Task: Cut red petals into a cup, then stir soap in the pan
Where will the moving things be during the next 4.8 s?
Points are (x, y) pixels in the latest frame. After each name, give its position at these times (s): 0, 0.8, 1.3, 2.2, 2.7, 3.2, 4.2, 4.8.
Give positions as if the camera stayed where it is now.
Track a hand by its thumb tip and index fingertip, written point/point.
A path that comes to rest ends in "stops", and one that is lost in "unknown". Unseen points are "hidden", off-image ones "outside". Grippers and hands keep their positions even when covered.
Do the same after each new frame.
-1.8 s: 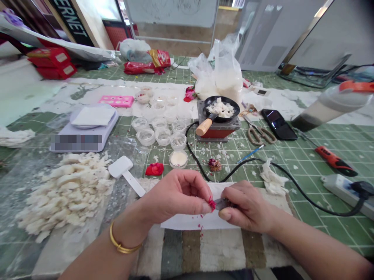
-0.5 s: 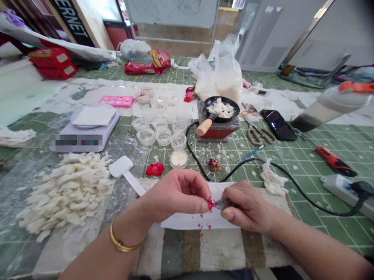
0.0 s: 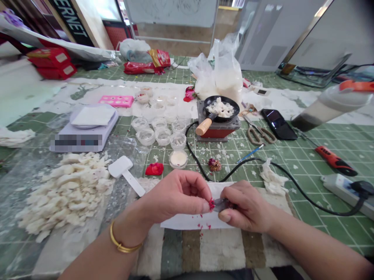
left hand: (212, 209)/(208, 203) (213, 211)/(210, 203) (211, 206)/(209, 201) (212, 205)/(211, 201) (213, 204)/(210, 201) (213, 204)/(212, 202) (206, 203)/(195, 205) (218, 211)/(209, 202)
right hand: (221, 217)/(232, 212) (221, 215)/(232, 212) (222, 217)/(231, 210) (221, 214)/(232, 208) (223, 216)/(231, 209) (222, 213)/(232, 210) (220, 207)/(232, 201) (223, 208)/(234, 201)

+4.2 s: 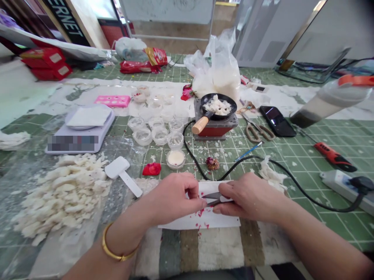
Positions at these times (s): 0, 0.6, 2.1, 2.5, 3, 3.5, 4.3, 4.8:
small metal scissors: (217, 198) (219, 200) (267, 195) (279, 199) (296, 205) stops
white paper sheet: (201, 215) (201, 215) (202, 208) (200, 206) (203, 207) (172, 179) (164, 146) (168, 151)
left hand: (203, 202)/(192, 205) (215, 210)/(206, 202) (181, 188)/(178, 191) (168, 201)/(166, 193) (173, 207)/(171, 207) (141, 184)/(132, 194) (152, 154)/(149, 153) (151, 165)/(151, 160)
right hand: (217, 206)/(231, 200) (221, 207)/(232, 199) (265, 196)/(266, 192) (242, 201)/(233, 183) (237, 200)/(232, 171) (210, 171)/(200, 164) (188, 153)/(179, 149) (196, 171)/(186, 166)

